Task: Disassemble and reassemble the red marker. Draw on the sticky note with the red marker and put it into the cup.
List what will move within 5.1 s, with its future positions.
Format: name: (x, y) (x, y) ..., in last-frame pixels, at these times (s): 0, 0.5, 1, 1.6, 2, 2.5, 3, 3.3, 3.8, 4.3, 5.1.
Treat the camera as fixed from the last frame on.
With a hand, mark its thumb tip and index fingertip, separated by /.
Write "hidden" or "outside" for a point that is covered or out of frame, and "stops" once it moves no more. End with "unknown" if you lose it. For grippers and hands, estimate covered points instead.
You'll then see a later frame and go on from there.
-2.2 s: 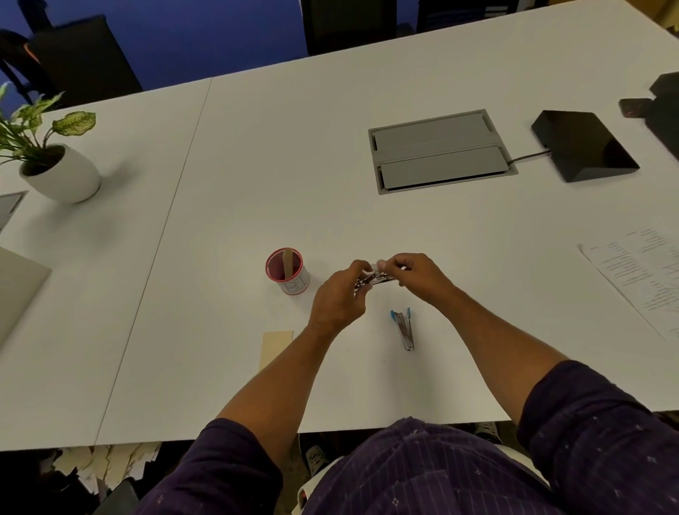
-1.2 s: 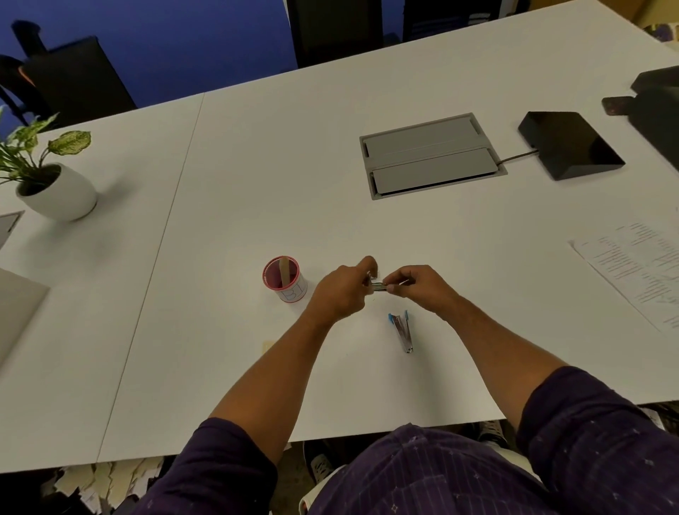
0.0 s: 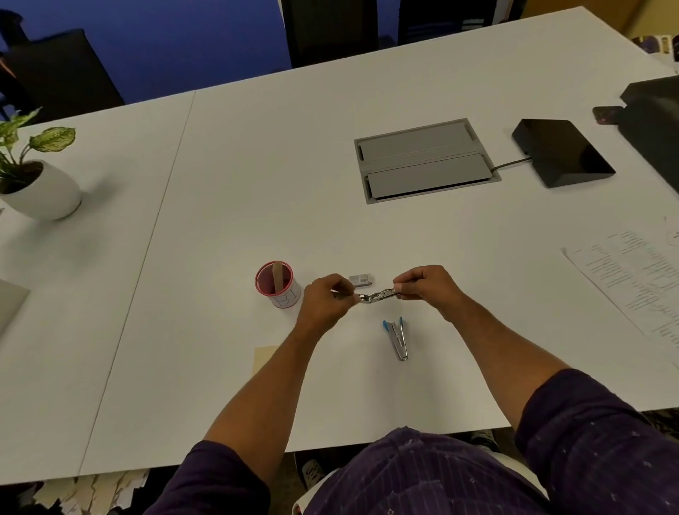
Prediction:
pink and metal stapler: (369, 297) (361, 303) (363, 290) (371, 308) (371, 312) (377, 310) (372, 316) (364, 316) (346, 333) (311, 339) (282, 361)
left hand: (360, 298)/(354, 291) (346, 296)/(325, 288) (370, 287)/(377, 300) (378, 304)/(384, 308) (378, 308)/(387, 318) (375, 309)/(376, 311) (367, 311)/(375, 309) (357, 325)/(372, 318) (337, 336)/(354, 332) (305, 350)/(308, 345) (273, 375)/(258, 357)
right hand: (397, 290)/(396, 286) (385, 287)/(386, 287) (370, 279)/(373, 285) (369, 288)/(366, 296) (369, 292)/(371, 301) (369, 297)/(375, 305) (372, 297)/(374, 307) (359, 297)/(360, 301) (330, 322)/(335, 319) (300, 345)/(310, 336) (274, 368)/(280, 348)

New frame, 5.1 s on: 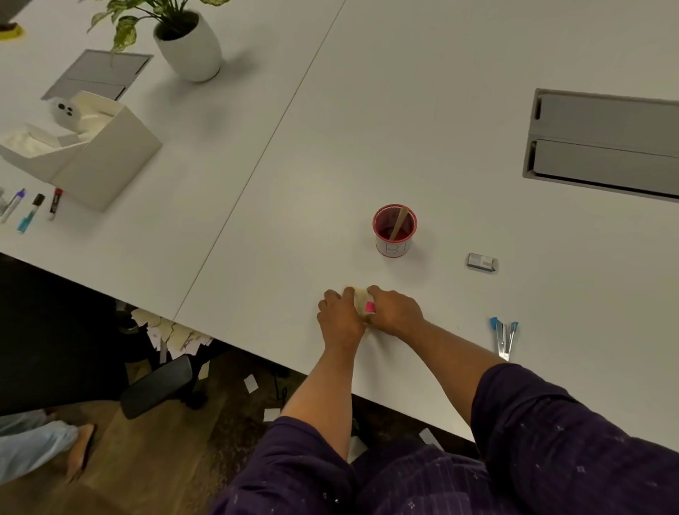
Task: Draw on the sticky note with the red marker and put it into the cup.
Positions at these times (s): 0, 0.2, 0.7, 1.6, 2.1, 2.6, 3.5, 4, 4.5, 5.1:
pink and metal stapler: (370, 308) (370, 306) (381, 291) (469, 297) (513, 295) (511, 301) (517, 298) (514, 309) (523, 311) (522, 308)
yellow sticky note: (361, 303) (358, 304) (364, 303) (435, 289) (458, 288) (463, 293) (465, 285) (470, 284) (492, 293) (467, 293)
left hand: (358, 316)/(349, 293) (355, 317)/(340, 293) (370, 302)/(356, 304) (424, 282)/(446, 289) (446, 285)/(452, 279) (461, 276)/(466, 289) (467, 278)/(468, 283) (458, 266)/(464, 264) (494, 302)/(486, 289) (486, 295)/(486, 295)
right hand: (362, 311)/(371, 293) (369, 316)/(374, 297) (378, 294)/(379, 297) (462, 300)/(454, 296) (484, 288)/(486, 289) (484, 295)/(493, 308) (490, 286)/(491, 295) (500, 279)/(487, 288) (507, 271)/(496, 285) (492, 284)/(484, 290)

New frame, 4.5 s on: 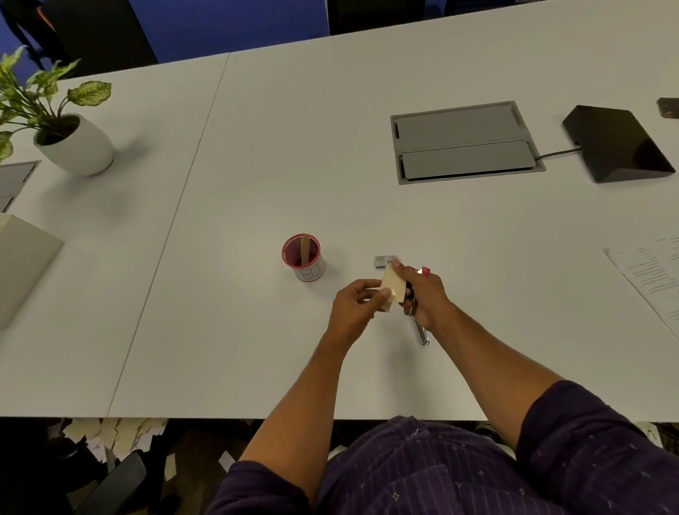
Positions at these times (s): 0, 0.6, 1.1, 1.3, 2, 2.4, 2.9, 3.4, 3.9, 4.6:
pink and metal stapler: (415, 291) (411, 288) (403, 278) (403, 280) (407, 279) (411, 277) (409, 273) (411, 291) (404, 281) (391, 279)
yellow sticky note: (393, 285) (372, 291) (369, 292) (369, 290) (375, 286) (378, 288) (380, 285) (371, 277) (364, 272) (356, 259)
left hand: (387, 290)/(382, 282) (378, 287)/(381, 286) (364, 293)/(374, 290) (361, 292)/(373, 286) (363, 281)/(370, 287) (367, 282)/(371, 287) (367, 271)/(379, 280) (360, 273)/(367, 278) (360, 276)/(359, 274) (353, 267)/(351, 265)
right hand: (392, 262)/(390, 276) (380, 276)/(383, 284) (376, 284)/(389, 284) (377, 285)/(389, 286) (381, 288)/(392, 286) (383, 271)/(391, 272) (381, 270)/(392, 279) (400, 248)/(394, 278) (397, 256)/(387, 272) (391, 257)/(379, 265)

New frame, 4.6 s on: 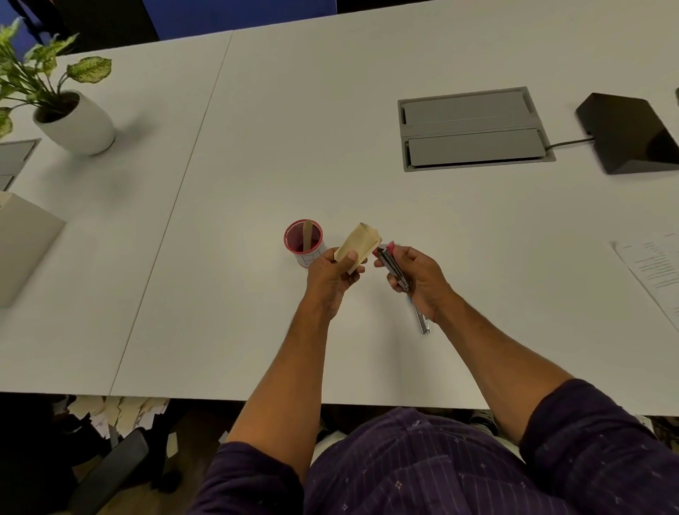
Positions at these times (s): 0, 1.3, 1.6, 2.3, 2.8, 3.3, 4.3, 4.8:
yellow sticky note: (359, 245) (361, 241) (357, 242) (361, 251) (372, 257) (376, 252) (384, 257) (382, 255)
left hand: (355, 254)/(353, 251) (359, 251)/(354, 250) (354, 253)/(351, 250) (358, 259)/(353, 257) (372, 260)/(362, 257) (375, 256)/(364, 252) (381, 249)/(378, 260) (375, 251)/(373, 259)
right hand: (394, 245)/(382, 253) (373, 271)/(383, 257) (388, 245)/(380, 262) (380, 253)/(375, 257) (377, 257)/(376, 257) (379, 257)/(376, 258) (380, 258)/(379, 260) (374, 258)/(377, 259)

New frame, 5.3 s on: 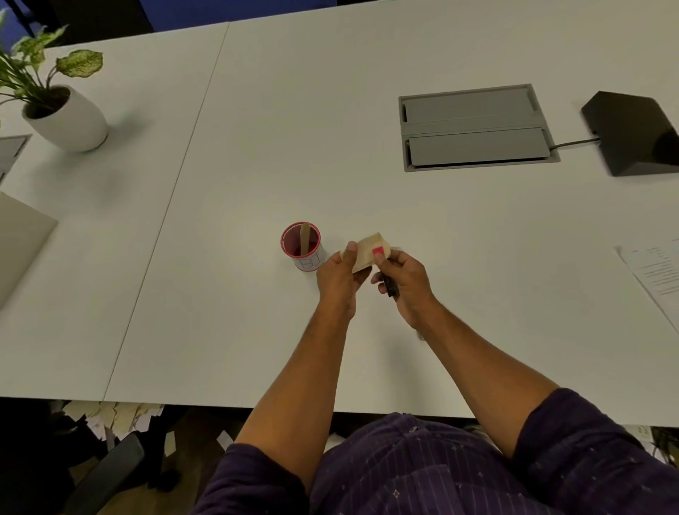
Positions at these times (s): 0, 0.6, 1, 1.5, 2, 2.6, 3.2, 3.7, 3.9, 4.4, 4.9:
pink and metal stapler: (386, 274) (389, 256) (388, 248) (394, 248) (379, 239) (303, 218) (304, 237) (334, 260) (358, 289) (374, 317) (372, 320)
yellow sticky note: (368, 252) (362, 255) (355, 255) (357, 252) (339, 244) (301, 240) stops
left hand: (355, 246)/(361, 252) (366, 263)/(375, 252) (331, 238)/(353, 244) (347, 254)/(342, 247) (330, 249)/(318, 245) (300, 258)/(296, 257) (301, 259)/(299, 259) (333, 261)/(338, 262) (355, 289)/(364, 293) (370, 323)/(372, 333) (364, 328)/(368, 334)
right hand: (376, 252)/(373, 254) (365, 247)/(361, 264) (357, 252)/(369, 258) (366, 254)/(378, 259) (354, 240)/(361, 245) (301, 227)/(304, 227) (304, 246)/(311, 239) (346, 257)/(337, 269) (366, 287)/(357, 295) (386, 317)/(382, 325) (383, 320)/(381, 325)

